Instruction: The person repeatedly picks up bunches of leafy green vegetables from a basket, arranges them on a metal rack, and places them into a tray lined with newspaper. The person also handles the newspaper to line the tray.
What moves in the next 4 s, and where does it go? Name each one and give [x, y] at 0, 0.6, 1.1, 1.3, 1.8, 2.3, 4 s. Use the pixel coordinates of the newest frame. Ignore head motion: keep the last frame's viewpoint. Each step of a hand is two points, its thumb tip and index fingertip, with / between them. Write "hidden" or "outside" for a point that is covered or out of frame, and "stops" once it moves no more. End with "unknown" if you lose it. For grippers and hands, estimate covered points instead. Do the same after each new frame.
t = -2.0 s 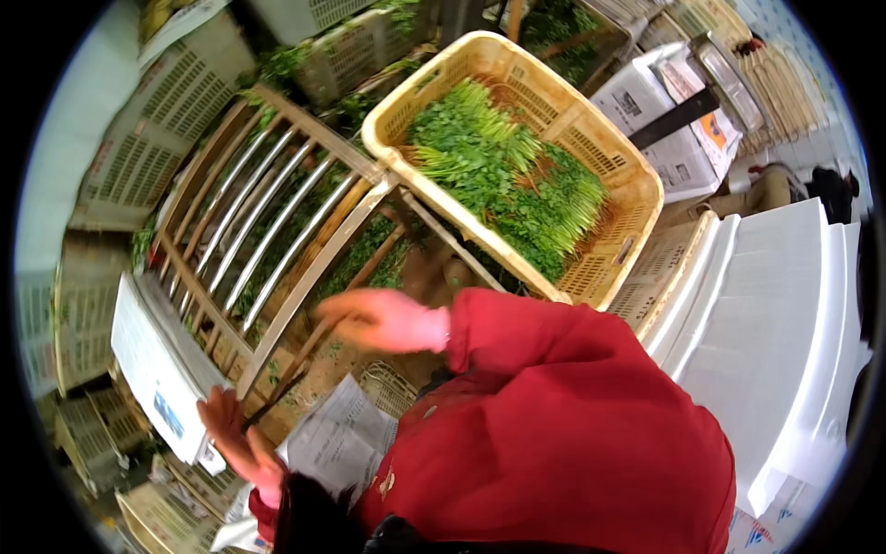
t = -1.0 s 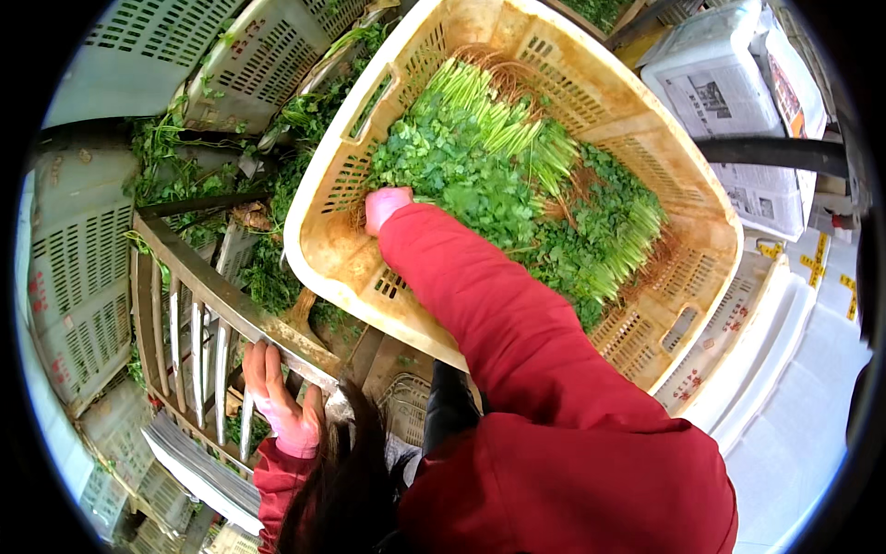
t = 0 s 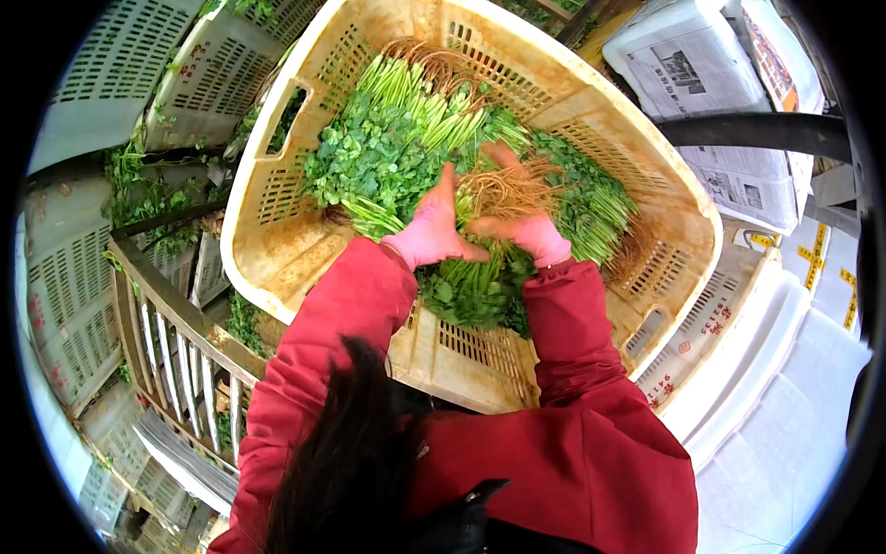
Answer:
bunch of leafy greens with roots: [491, 249] [646, 288] outside outside [216, 417] [207, 419] [102, 438]
left hand: [483, 252]/[443, 161] [381, 272]/[382, 227] [423, 492]/[389, 415] outside/[247, 475] [185, 422]/[187, 421] [179, 402]/[178, 393] [188, 481]/[180, 459]
right hand: [474, 210]/[483, 156] [752, 312]/[750, 264] outside outside [152, 305]/[173, 288] [155, 368]/[164, 314] unknown

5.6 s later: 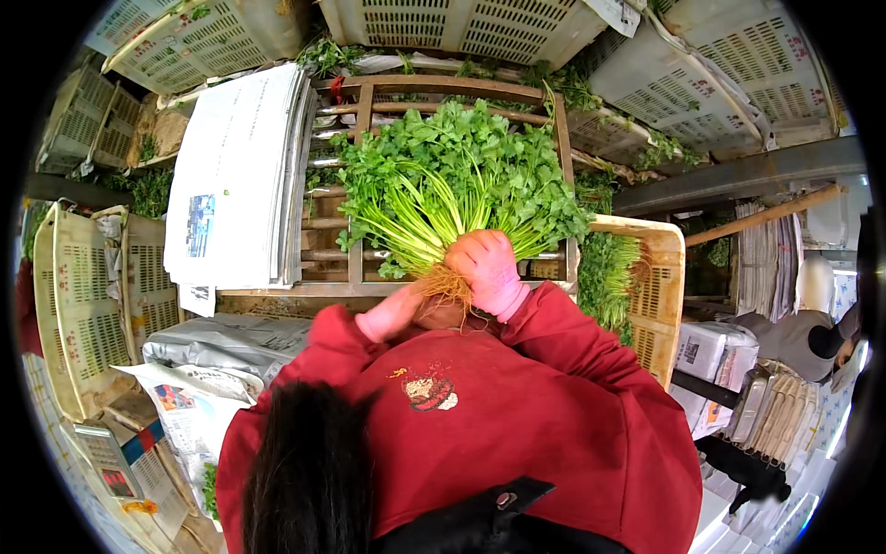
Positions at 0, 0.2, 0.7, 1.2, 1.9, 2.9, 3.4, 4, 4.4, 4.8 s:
bunch of leafy greens with roots: [457, 194] [461, 195] [456, 194] [372, 61] [448, 172] [434, 178] [425, 178] [421, 178] [433, 172] [458, 171]
left hand: [431, 278]/[446, 293] [435, 227]/[432, 222] [322, 119]/[321, 120] [473, 280]/[484, 247] [404, 227]/[395, 214] [353, 221]/[344, 204] [353, 240]/[355, 223] [338, 208]/[346, 200] [357, 208]/[364, 198] [373, 236]/[353, 199]
right hand: [450, 275]/[451, 262] [455, 277]/[451, 266] [453, 275]/[447, 267] [484, 44]/[496, 27] [521, 199]/[543, 190] [458, 209]/[456, 160] [444, 215]/[449, 171] [420, 264]/[436, 249] [422, 268]/[432, 249] [523, 233]/[528, 217]

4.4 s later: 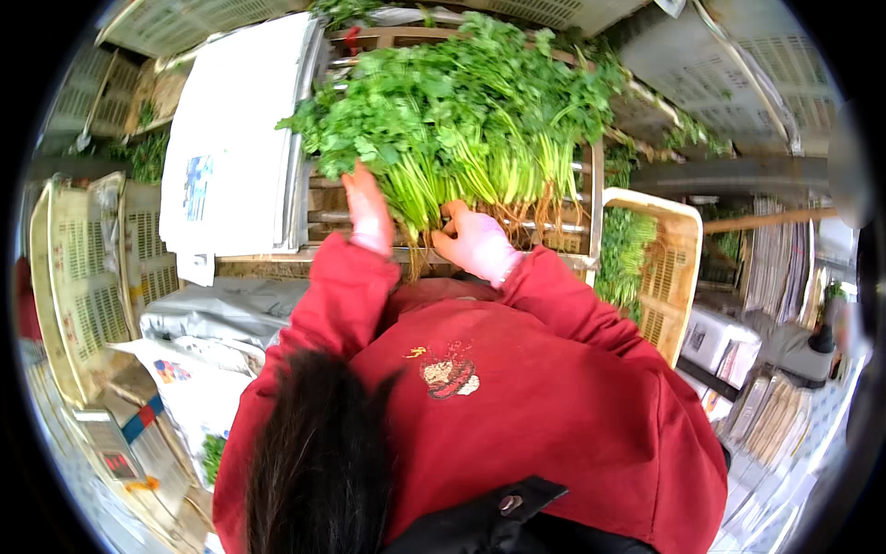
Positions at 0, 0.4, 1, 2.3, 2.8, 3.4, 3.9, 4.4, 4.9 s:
bunch of leafy greens with roots: [450, 132] [481, 132] [504, 120] [513, 117] [420, 118] [180, 425] [233, 409] [199, 419] [199, 419]
left hand: [365, 169]/[372, 158] [385, 201]/[364, 160] [555, 155]/[555, 140] [443, 118]/[440, 75] [426, 144]/[397, 132] [202, 456]/[191, 446] [241, 418]/[244, 422] [303, 409]/[271, 384] [583, 279]/[607, 261]
right hand: [437, 235]/[447, 215] [547, 202]/[552, 185] [578, 169]/[587, 161] [599, 216]/[592, 191] [420, 141]/[450, 80] [198, 430]/[157, 384] [232, 427]/[209, 397] [391, 387]/[388, 344] [618, 269]/[613, 276]

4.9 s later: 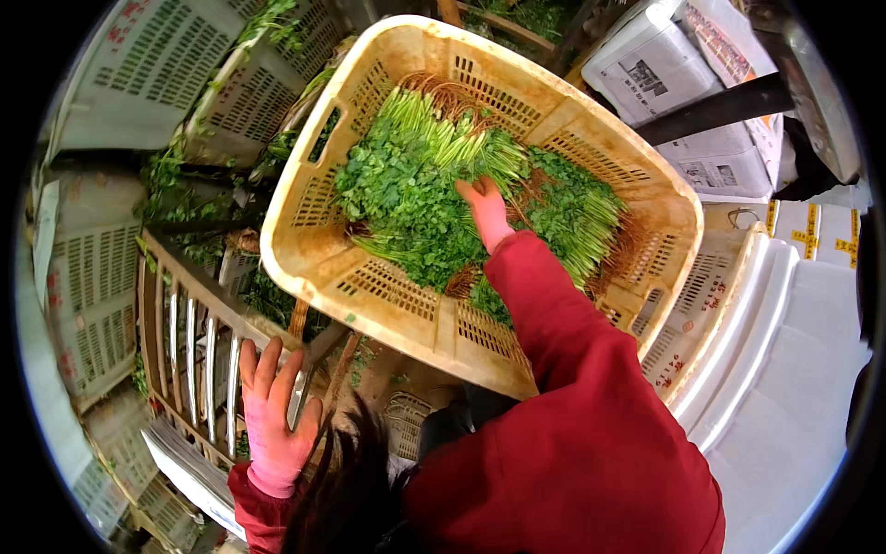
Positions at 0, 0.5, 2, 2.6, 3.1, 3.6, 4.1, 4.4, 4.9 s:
bunch of leafy greens with roots: [411, 159] [418, 152] [382, 212] [370, 207] [154, 376] [263, 370] [261, 395] [262, 380] [247, 378]
left hand: [306, 402]/[295, 357] [407, 156]/[382, 104] [396, 191]/[389, 161] [326, 176]/[327, 179] [95, 449]/[99, 428] [132, 377]/[150, 357] [200, 442]/[202, 421] [203, 463]/[183, 454] [215, 408]/[192, 395]
right hand: [459, 180]/[485, 174] [449, 142]/[468, 140] [378, 139]/[357, 151] [406, 157]/[396, 139] [441, 172]/[438, 155] [188, 437]/[126, 366] [213, 387]/[174, 335] [206, 358]/[200, 351] [198, 346]/[188, 329]

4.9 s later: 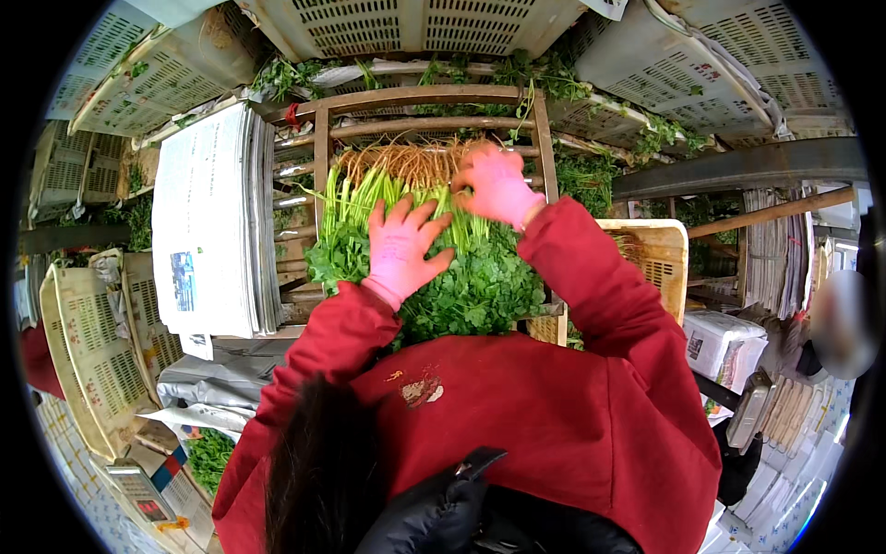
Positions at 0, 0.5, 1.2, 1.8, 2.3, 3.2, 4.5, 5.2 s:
bunch of leafy greens with roots: [429, 238] [439, 243] [436, 249] [441, 255] [452, 263] [508, 220] [545, 264] [506, 259]
left hand: [443, 245]/[442, 213] [429, 228]/[371, 184] [408, 229]/[373, 185] [403, 218]/[393, 187] [408, 215]/[411, 198] [511, 184]/[513, 139] [526, 120]/[499, 119] [533, 320]/[546, 243]
right hand: [468, 191]/[465, 167] [436, 178]/[461, 176] [429, 165]/[437, 169] [435, 198]/[426, 179] [446, 212]/[437, 177] [561, 141]/[551, 140] [542, 316]/[556, 290] [532, 313]/[551, 282]

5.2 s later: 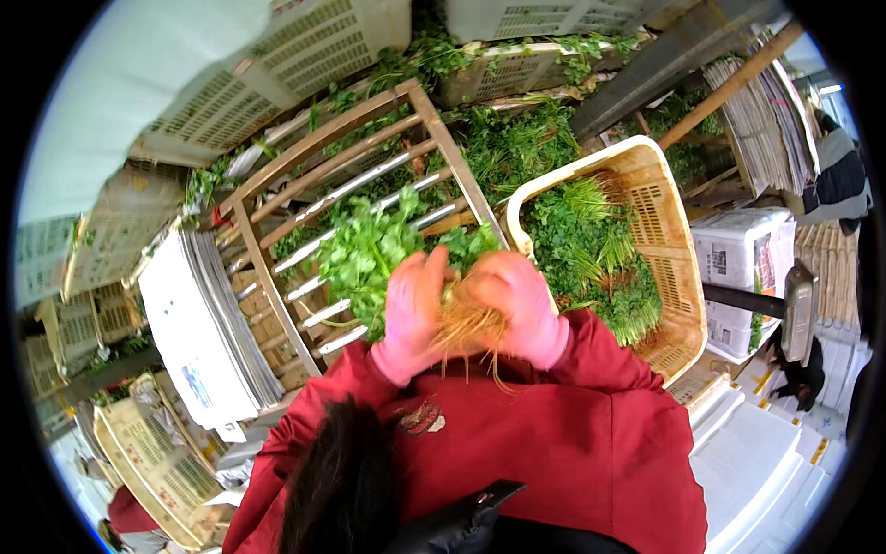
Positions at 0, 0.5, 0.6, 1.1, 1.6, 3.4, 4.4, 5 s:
bunch of leafy greens with roots: [408, 277] [334, 77] [393, 130] [402, 196] outside [334, 243] [348, 253] [335, 268]
left hand: [477, 323]/[444, 242] [295, 337]/[237, 312] [313, 353]/[258, 331] [351, 353]/[301, 341] [378, 299]/[358, 248] [344, 296]/[335, 272] [312, 315]/[306, 309] [297, 319]/[303, 301]
right hand: [456, 323]/[463, 283] [496, 36]/[484, 13] [457, 28]/[469, 3] [382, 71]/[402, 42] outside [377, 229]/[396, 181] [375, 296]/[353, 260] [344, 328]/[356, 324]

